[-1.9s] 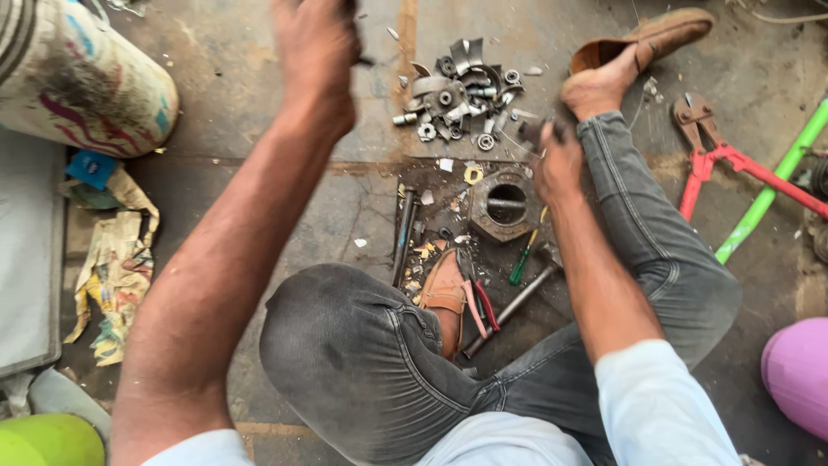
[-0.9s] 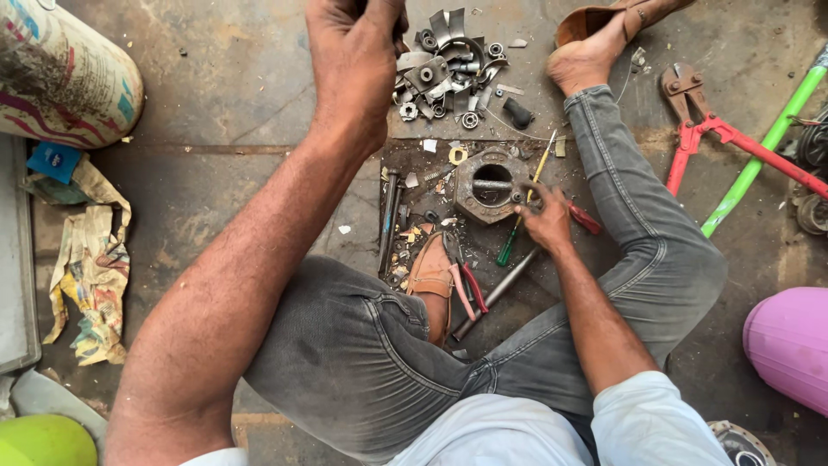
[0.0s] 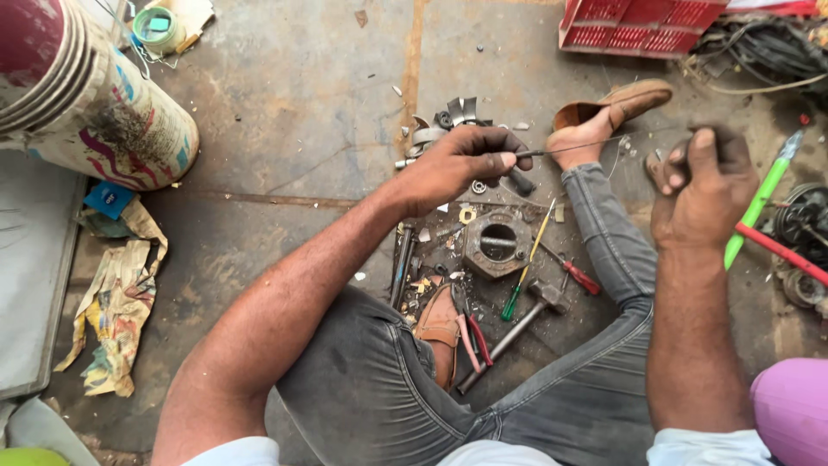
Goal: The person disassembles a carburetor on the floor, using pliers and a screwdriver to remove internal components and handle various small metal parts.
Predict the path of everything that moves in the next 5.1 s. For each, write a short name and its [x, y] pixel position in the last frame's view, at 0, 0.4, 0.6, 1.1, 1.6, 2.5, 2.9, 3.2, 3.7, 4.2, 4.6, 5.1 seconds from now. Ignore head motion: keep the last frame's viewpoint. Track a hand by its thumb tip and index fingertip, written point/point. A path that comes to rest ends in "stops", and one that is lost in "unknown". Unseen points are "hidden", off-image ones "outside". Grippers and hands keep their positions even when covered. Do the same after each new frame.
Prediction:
thin dark wire coil: [528, 154] [534, 153] [530, 175] [532, 177] [526, 173] [518, 155] [519, 117] [558, 152] [551, 164] [547, 160] [535, 155] [548, 140]
left hand: [515, 159]/[524, 167] [534, 162]/[554, 144] [532, 184]/[546, 168] [528, 169]/[540, 182] [519, 170]/[526, 173] [509, 148]/[504, 145] [496, 113]/[502, 115] [529, 144]/[534, 146] [529, 155]/[529, 156] [530, 158]/[530, 152] [516, 158]/[518, 147] [525, 146]/[526, 138]
right hand: [703, 133]/[703, 129] [509, 242]/[511, 229] [518, 218]/[521, 209] [601, 172]/[605, 161] [604, 158]/[603, 154] [515, 181]/[503, 177] [527, 203]/[531, 201] [579, 162]/[576, 153] [583, 160]/[559, 152] [541, 169]/[528, 154] [502, 183]/[508, 168] [552, 172]/[565, 175]

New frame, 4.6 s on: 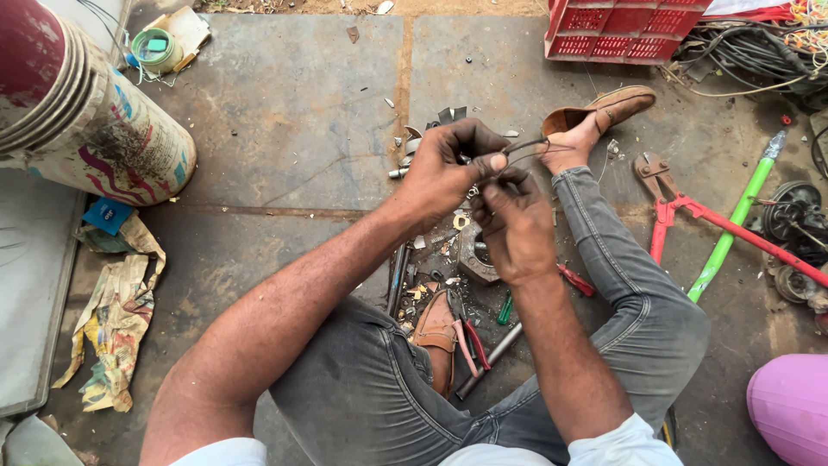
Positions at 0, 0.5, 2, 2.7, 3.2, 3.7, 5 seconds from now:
thin dark wire coil: [521, 158] [533, 144] [536, 156] [531, 181] [529, 201] [519, 166] [525, 186]
left hand: [503, 161]/[504, 151] [511, 149]/[512, 143] [516, 167]/[513, 155] [518, 188]/[516, 177] [517, 195]/[522, 185] [507, 151]/[513, 126] [504, 193]/[523, 166]
right hand: [491, 186]/[496, 172] [540, 175]/[552, 177] [540, 179]/[548, 158] [591, 138]/[597, 133] [591, 133]/[603, 125] [535, 194]/[522, 181] [522, 218]/[524, 202]

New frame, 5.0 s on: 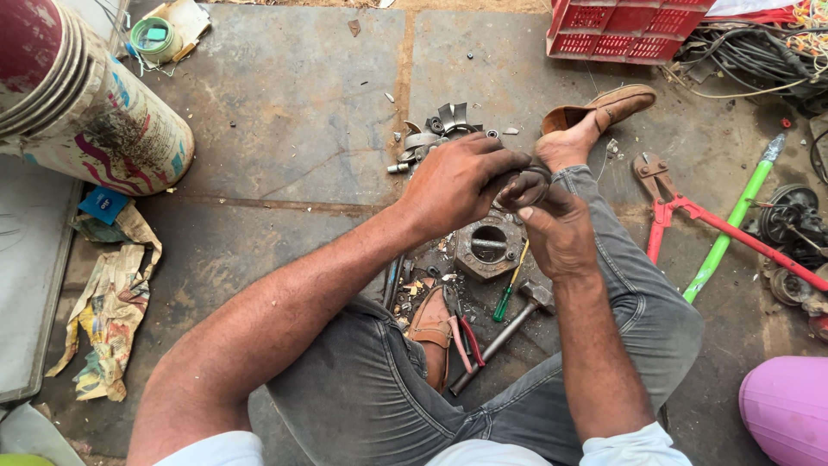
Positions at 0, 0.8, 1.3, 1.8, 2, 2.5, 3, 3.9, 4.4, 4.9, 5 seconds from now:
thin dark wire coil: [524, 181] [524, 185] [522, 190] [522, 189] [520, 177] [517, 176] [520, 183] [508, 204] [509, 192] [502, 176] [520, 177]
left hand: [503, 187]/[522, 161] [505, 182]/[519, 164] [508, 187]/[519, 167] [499, 196]/[520, 166] [502, 176]/[517, 154] [502, 161]/[510, 141] [510, 195]/[520, 176] [500, 195]/[515, 180] [509, 184]/[519, 174] [485, 167]/[507, 161] [473, 174]/[502, 164]
right hand: [521, 213]/[523, 197] [516, 202]/[528, 188] [542, 219]/[551, 189] [569, 211]/[562, 181] [555, 203]/[552, 174] [549, 200]/[543, 181] [543, 188]/[538, 177] [543, 199]/[527, 210] [542, 192]/[523, 174] [530, 205]/[517, 198] [542, 199]/[534, 191]

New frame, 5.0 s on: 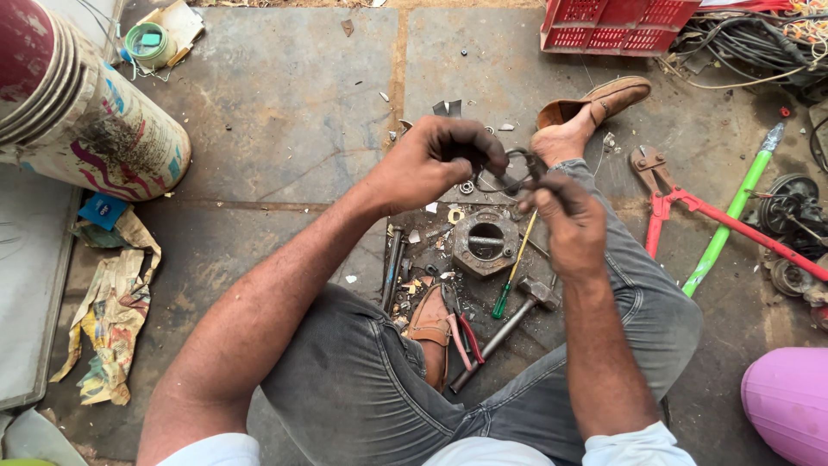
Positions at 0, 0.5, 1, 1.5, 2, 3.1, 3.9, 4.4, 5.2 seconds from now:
thin dark wire coil: [516, 172] [508, 190] [509, 188] [505, 188] [502, 183] [479, 161] [499, 163] [502, 180] [494, 187]
left hand: [468, 171]/[497, 160] [499, 196]/[502, 184] [499, 176]/[505, 170] [494, 180]/[510, 160] [496, 171]/[491, 164] [467, 152]/[485, 136] [495, 146]/[491, 142] [495, 184]/[518, 148] [487, 170]/[478, 166]
right hand: [539, 194]/[531, 186] [512, 188]/[522, 174] [544, 189]/[536, 168] [524, 192]/[524, 177] [498, 195]/[516, 180] [568, 182]/[570, 179] [515, 179]/[512, 160] [505, 184]/[504, 181] [518, 190]/[533, 183]

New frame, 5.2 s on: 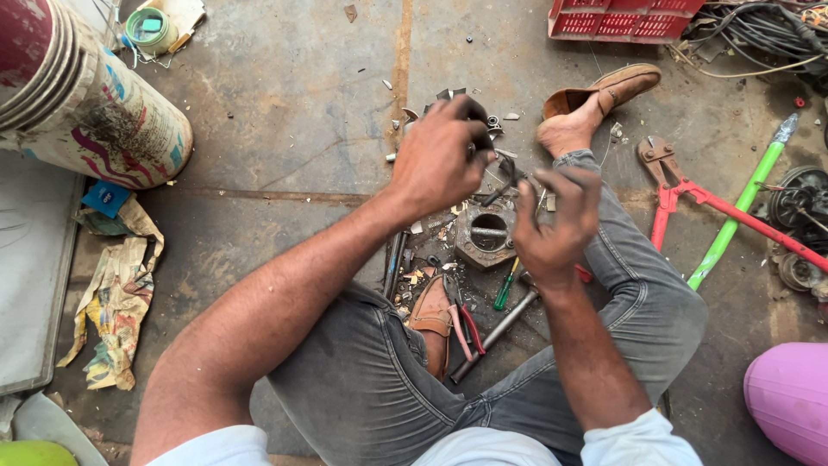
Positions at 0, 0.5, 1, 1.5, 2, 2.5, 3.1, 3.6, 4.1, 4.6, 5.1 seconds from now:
thin dark wire coil: [498, 177] [479, 145] [488, 152] [479, 183] [480, 197] [474, 189] [485, 191] [488, 183] [470, 176] [494, 167] [504, 142]
left hand: [491, 159]/[482, 155] [469, 125]/[461, 127] [483, 144]/[475, 146] [466, 185]/[471, 176] [482, 179]/[481, 172] [477, 174]/[477, 167] [493, 184]/[486, 170] [494, 177]/[484, 169] [486, 169]/[476, 154] [508, 135]/[493, 141] [505, 117]/[494, 119]
right hand: [523, 181]/[538, 174] [462, 254]/[472, 233] [483, 160]/[497, 141] [477, 198]/[482, 191] [528, 170]/[520, 170] [500, 181]/[504, 173] [509, 176]/[514, 164] [525, 182]/[508, 195] [558, 166]/[566, 166] [528, 164]/[534, 151] [491, 175]/[483, 173]

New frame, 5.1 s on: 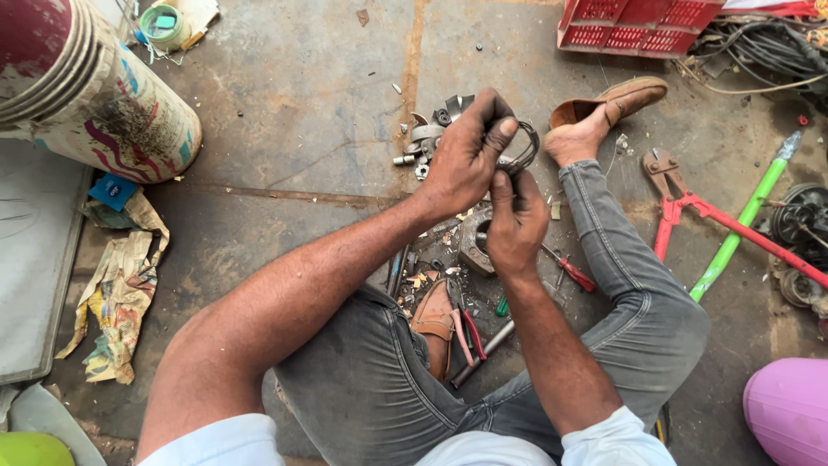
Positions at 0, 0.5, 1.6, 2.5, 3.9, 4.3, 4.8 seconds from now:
thin dark wire coil: [515, 145] [525, 167] [507, 179] [506, 183] [521, 164] [513, 178] [511, 180]
left hand: [518, 121]/[506, 122] [509, 158]/[513, 144] [506, 168]/[500, 178] [510, 175]/[503, 164] [510, 156]/[506, 144] [509, 172]/[516, 149] [506, 169]/[507, 157]
right hand: [501, 178]/[492, 176] [519, 174]/[530, 175] [513, 177]/[520, 173] [536, 185]/[545, 178] [532, 183]/[529, 173] [531, 187]/[527, 178] [526, 189]/[529, 176]

